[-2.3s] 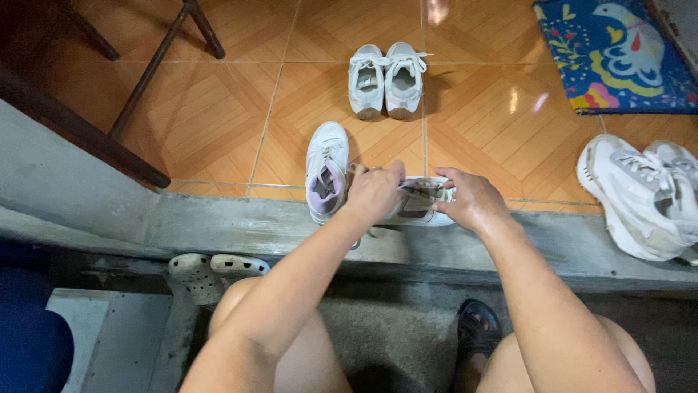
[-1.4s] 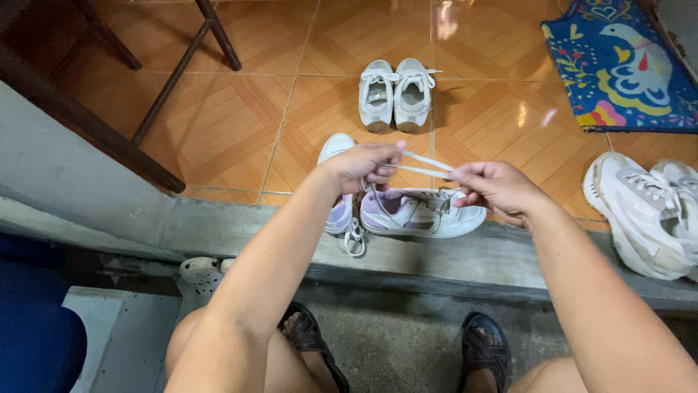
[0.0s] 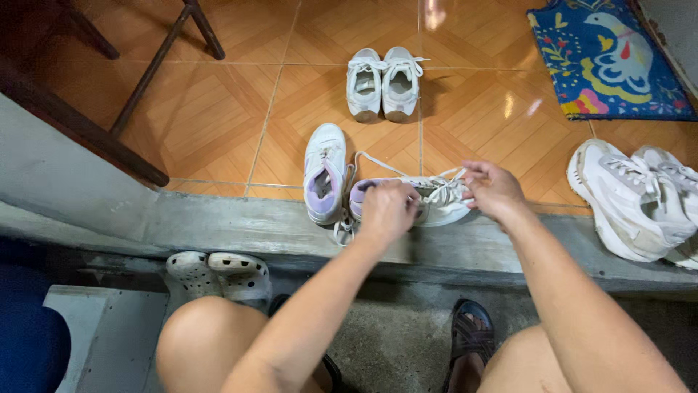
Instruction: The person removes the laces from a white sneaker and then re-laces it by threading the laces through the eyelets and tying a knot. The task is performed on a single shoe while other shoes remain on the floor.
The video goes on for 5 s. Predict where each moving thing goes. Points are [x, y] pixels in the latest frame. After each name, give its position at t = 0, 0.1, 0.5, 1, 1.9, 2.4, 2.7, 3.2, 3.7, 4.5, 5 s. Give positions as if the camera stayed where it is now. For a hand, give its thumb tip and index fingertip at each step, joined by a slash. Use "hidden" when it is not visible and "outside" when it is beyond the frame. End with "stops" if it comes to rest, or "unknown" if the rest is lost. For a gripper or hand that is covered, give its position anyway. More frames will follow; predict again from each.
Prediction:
white shoelace: [441, 188] [442, 189] [442, 186] [446, 186] [428, 171] [416, 176] [429, 180] [432, 181] [439, 184] [443, 188] [436, 184]
left hand: [417, 201]/[414, 199] [424, 209]/[419, 203] [430, 204]/[427, 202] [430, 190]/[431, 183] [406, 145]/[416, 151] [393, 146]/[379, 141] [418, 177]/[396, 143] [434, 194]/[436, 169] [431, 190]/[431, 168] [432, 191]/[433, 164] [434, 197]/[437, 175]
right hand: [468, 179]/[465, 167] [471, 187]/[464, 174] [458, 177]/[456, 164] [462, 207]/[461, 201] [445, 195]/[451, 193] [446, 196]/[456, 187] [450, 190]/[455, 190] [451, 190]/[455, 190] [444, 190]/[454, 182] [462, 195]/[467, 193] [448, 215]/[452, 204]

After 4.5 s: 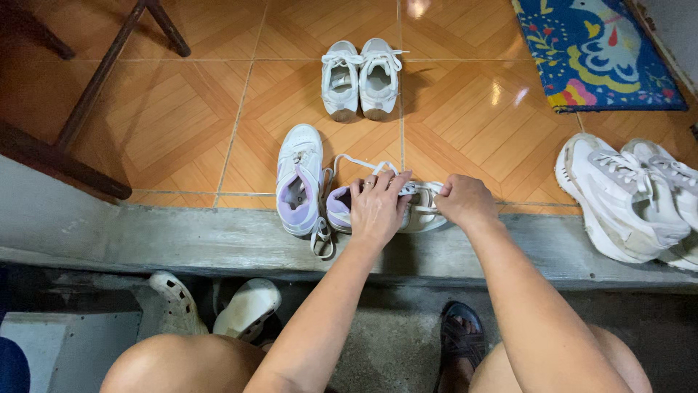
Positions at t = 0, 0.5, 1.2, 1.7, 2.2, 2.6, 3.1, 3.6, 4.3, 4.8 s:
white sneaker with purple trim: [399, 207] [395, 208] [396, 214] [396, 212] [390, 209] [393, 219] [390, 243] stops
white shoelace: [420, 192] [413, 189] [407, 181] [411, 184] [397, 177] [408, 177] [431, 136] [432, 161] [437, 129] [429, 154]
left hand: [407, 199]/[407, 171] [409, 206]/[412, 182] [418, 192]/[410, 191] [412, 164]/[420, 166] [386, 151]/[396, 149] [413, 139]/[426, 143] [435, 79]/[454, 83] [437, 58]/[456, 54] [420, 170]/[425, 170] [389, 83]/[399, 81]
right hand: [440, 199]/[445, 197] [426, 220]/[430, 208] [409, 174]/[409, 166] [438, 191]/[432, 182] [430, 214]/[436, 184] [410, 209]/[417, 181] [425, 142]/[413, 161] [463, 64]/[436, 89] [466, 42]/[442, 59] [461, 67]/[437, 76]

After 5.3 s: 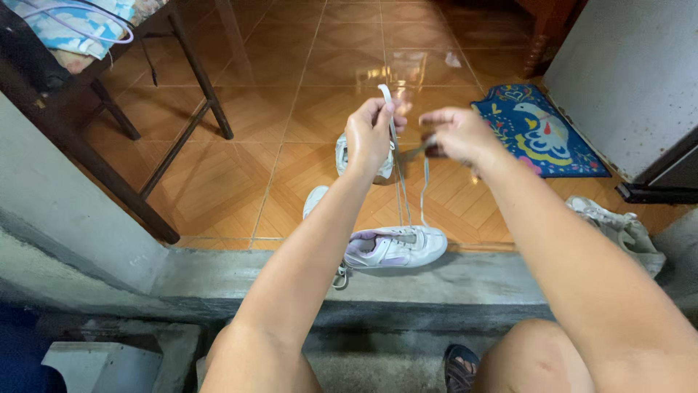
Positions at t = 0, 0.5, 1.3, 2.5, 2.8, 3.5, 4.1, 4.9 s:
white sneaker with purple trim: [395, 248] [394, 242] [407, 237] [401, 239] [402, 239] [401, 234] [396, 238] [385, 250]
white shoelace: [404, 186] [405, 226] [415, 234] [418, 230] [414, 224] [416, 219] [410, 219] [434, 180]
left hand: [392, 103]/[400, 108] [405, 161]/[402, 154] [403, 211]/[400, 207] [407, 216]/[406, 216] [399, 210]/[398, 206] [410, 220]/[411, 208] [384, 209]/[383, 204] [424, 147]/[429, 143]
right hand: [426, 136]/[419, 121] [433, 229]/[429, 216] [421, 249]/[422, 219] [422, 224]/[434, 234] [420, 231]/[432, 236] [428, 207]/[435, 207] [430, 230]/[429, 222] [444, 162]/[433, 159]

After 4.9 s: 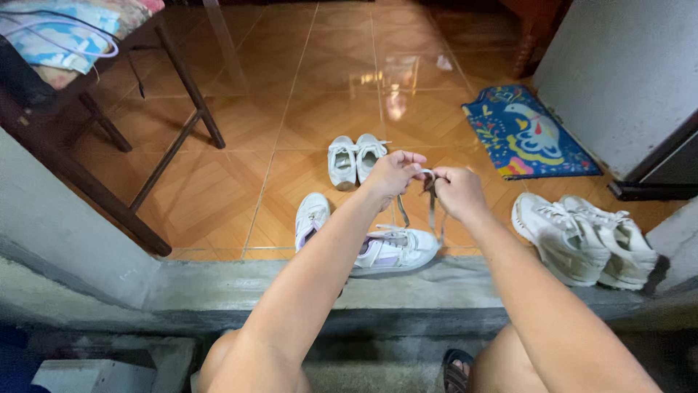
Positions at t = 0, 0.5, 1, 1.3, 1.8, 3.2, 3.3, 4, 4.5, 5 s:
white shoelace: [428, 196] [421, 190] [423, 187] [426, 179] [422, 180] [400, 222] [401, 222] [407, 237] [401, 238] [394, 239]
left hand: [417, 166]/[421, 162] [422, 112]/[434, 113] [426, 88]/[427, 73] [433, 80]/[432, 60] [444, 77]/[443, 67] [408, 149]/[400, 144] [408, 181]/[402, 173] [406, 249]/[404, 250] [402, 254]/[402, 254] [399, 254]/[399, 251]
right hand: [436, 180]/[426, 177] [430, 141]/[436, 161] [457, 96]/[445, 114] [456, 85]/[444, 94] [451, 79]/[439, 92] [422, 237]/[422, 229] [422, 234]/[421, 229] [417, 241]/[421, 243] [419, 253]/[425, 251] [420, 259]/[419, 235]

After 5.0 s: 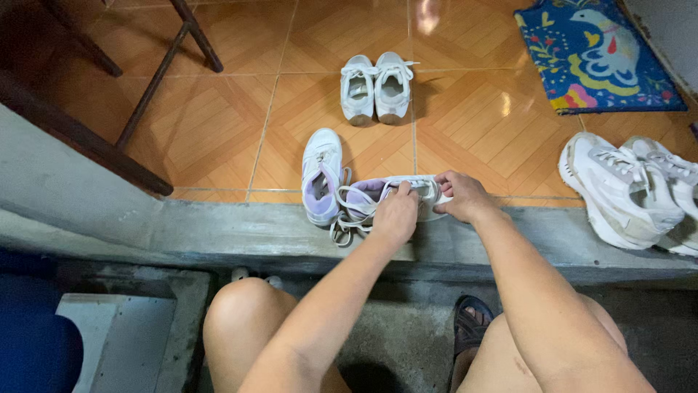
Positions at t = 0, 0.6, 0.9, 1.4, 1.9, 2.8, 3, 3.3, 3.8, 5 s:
white shoelace: [406, 188] [406, 183] [404, 177] [418, 187] [417, 183] [429, 190] [432, 190] [432, 190] [418, 177] [413, 166]
left hand: [411, 207]/[411, 203] [408, 162]/[406, 160] [407, 150]/[409, 142] [411, 182]/[402, 182] [414, 158]/[411, 158] [419, 203]/[413, 201] [417, 205]/[411, 202] [416, 199]/[414, 195] [398, 189]/[395, 189] [369, 149]/[367, 165]
right hand: [436, 212]/[438, 181] [435, 208]/[437, 180] [435, 204]/[437, 181] [437, 201]/[437, 181] [444, 192]/[441, 183] [446, 203]/[444, 194] [446, 198]/[443, 193] [442, 198]/[437, 190] [430, 178]/[425, 171] [463, 181]/[468, 184]

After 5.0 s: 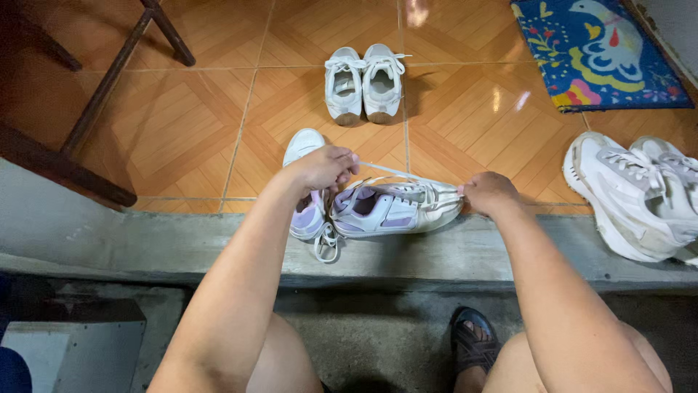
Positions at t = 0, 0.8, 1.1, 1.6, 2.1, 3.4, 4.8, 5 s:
white shoelace: [406, 175] [425, 172] [428, 174] [422, 188] [427, 197] [423, 200] stops
left hand: [357, 158]/[356, 176] [396, 170]/[391, 183] [388, 165]/[385, 174] [410, 174]/[406, 172] [407, 198]/[401, 184] [407, 198]/[405, 182] [403, 188]/[402, 185] [404, 190]/[402, 186]
right hand: [460, 188]/[464, 192] [459, 170]/[464, 179] [460, 176]/[469, 174] [422, 171]/[421, 171] [428, 184]/[430, 183] [420, 189]/[424, 185] [415, 193]/[420, 186] [421, 191]/[420, 186]

